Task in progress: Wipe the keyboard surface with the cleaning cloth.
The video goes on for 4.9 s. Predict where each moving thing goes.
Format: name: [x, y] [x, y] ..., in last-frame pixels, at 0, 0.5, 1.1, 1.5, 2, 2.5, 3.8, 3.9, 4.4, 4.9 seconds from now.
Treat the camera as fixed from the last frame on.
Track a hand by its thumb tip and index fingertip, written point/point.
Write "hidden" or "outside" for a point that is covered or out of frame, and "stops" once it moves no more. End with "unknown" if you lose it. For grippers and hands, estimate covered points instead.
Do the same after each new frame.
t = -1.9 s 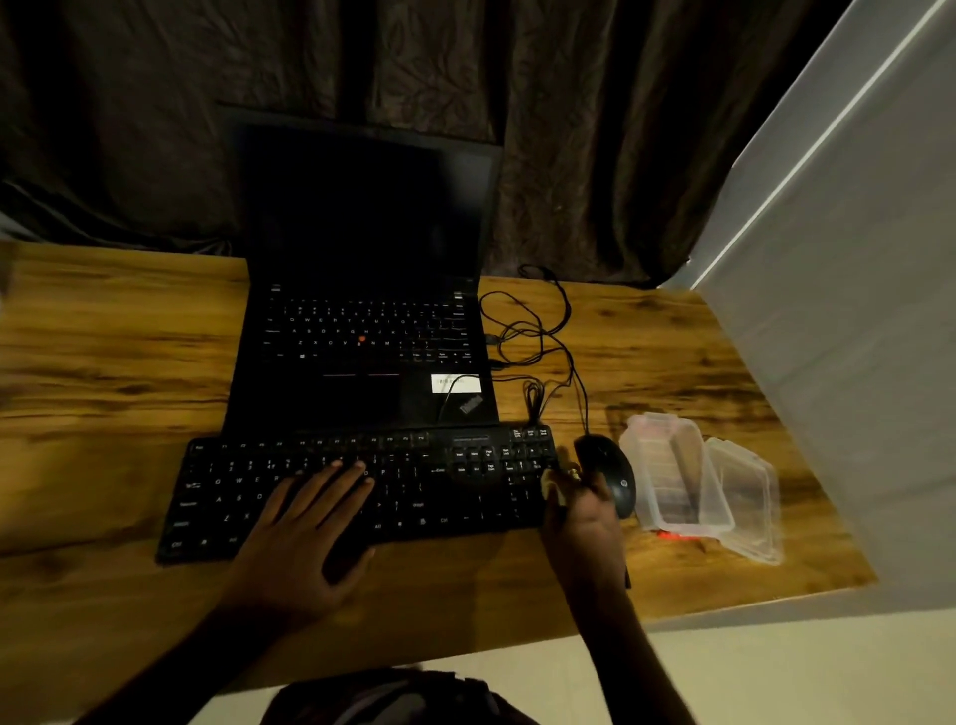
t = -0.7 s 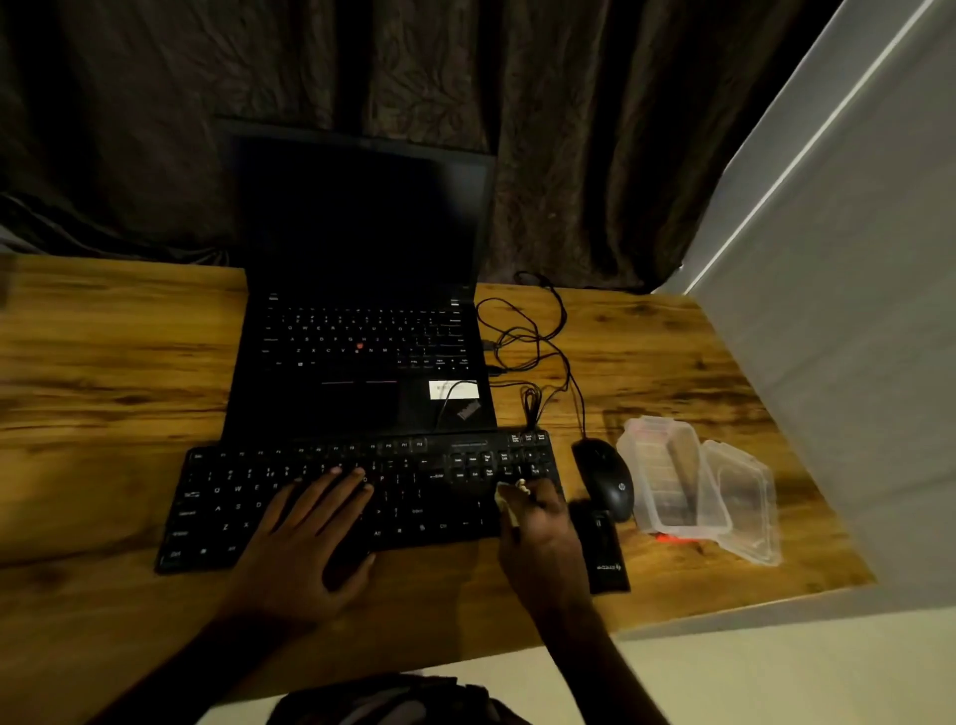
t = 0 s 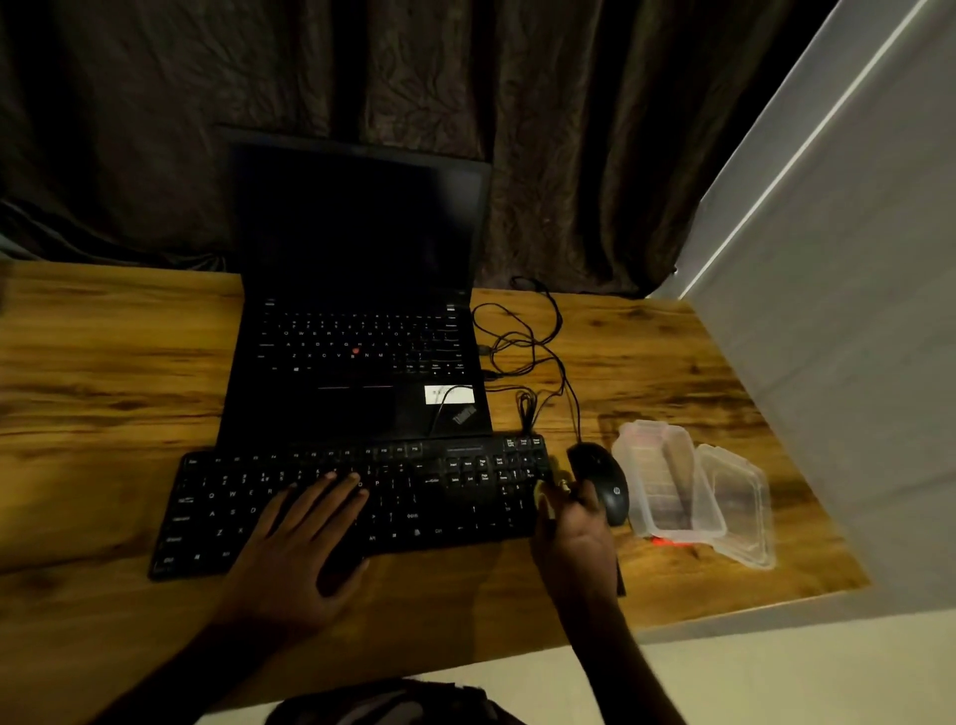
yellow cleaning cloth: [545, 495] [540, 497] [524, 496] [533, 482] [540, 480] [543, 476] [538, 462] [540, 460] [541, 455] [533, 444]
right hand: [544, 503]/[549, 499] [539, 505]/[542, 502] [514, 504]/[515, 493] [529, 495]/[532, 483] [536, 490]/[541, 479] [540, 492]/[545, 480] [541, 478]/[546, 451] [542, 477]/[548, 453] [536, 487]/[551, 455] [531, 477]/[534, 450]

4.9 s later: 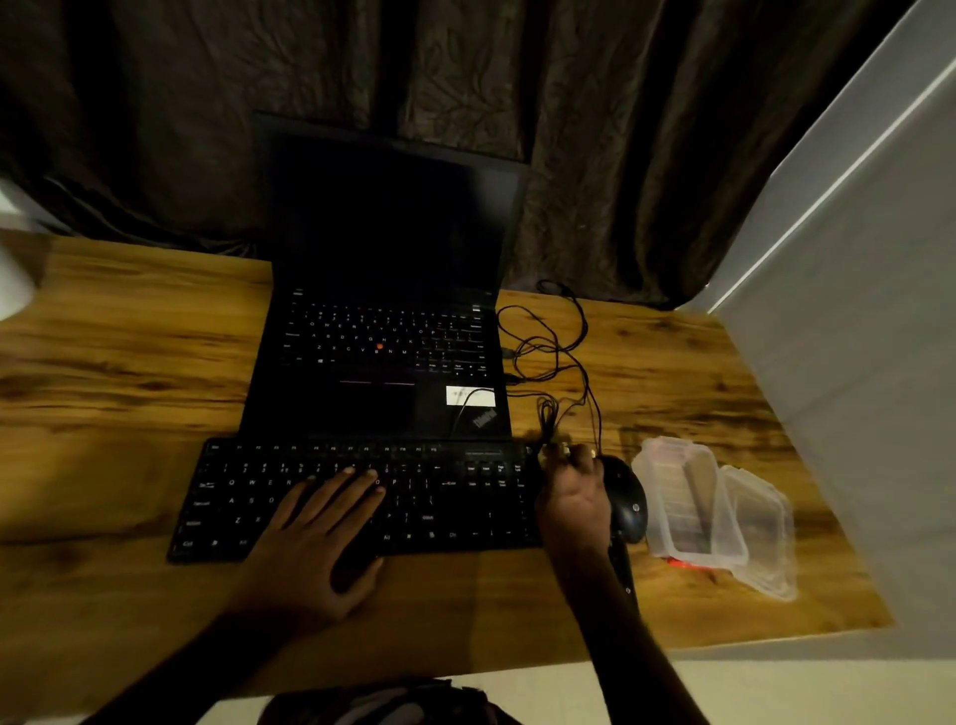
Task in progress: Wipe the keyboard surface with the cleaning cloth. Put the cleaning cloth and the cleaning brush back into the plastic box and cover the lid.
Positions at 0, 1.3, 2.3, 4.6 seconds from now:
yellow cleaning cloth: [553, 453] [524, 493] [615, 510] [709, 497]
left hand: [382, 567]/[378, 489] [383, 567]/[381, 490] [579, 500]/[564, 499] [620, 491]/[677, 479]
right hand: [549, 486]/[553, 460] [520, 498]/[515, 497] [583, 499]/[619, 457] [688, 525]/[679, 514]

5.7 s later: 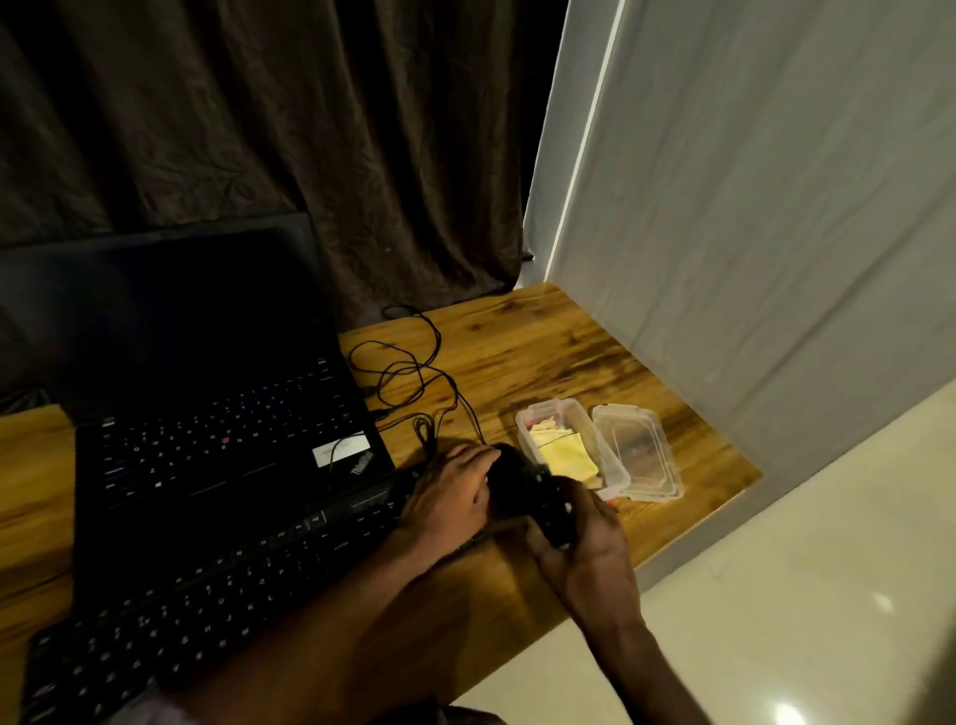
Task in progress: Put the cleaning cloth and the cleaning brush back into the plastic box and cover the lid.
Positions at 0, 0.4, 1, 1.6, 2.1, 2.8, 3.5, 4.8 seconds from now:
black cleaning brush: [547, 505] [571, 435] [561, 456] stops
clear plastic lid: [639, 451] [639, 451] [617, 431] [626, 429] [569, 432] [574, 443] stops
left hand: [485, 473]/[499, 438] [514, 483]/[539, 429] [509, 488]/[542, 447] [515, 477]/[546, 452] [514, 491]/[544, 455] [528, 408]/[526, 385] [556, 428]/[526, 406] [551, 414]/[544, 396]
right hand: [521, 525]/[548, 480] [557, 458]/[579, 425] [605, 418]/[608, 411] [647, 438]/[656, 442] [551, 470]/[563, 440] [559, 493]/[560, 473] [607, 485]/[620, 485] [607, 497]/[607, 479]

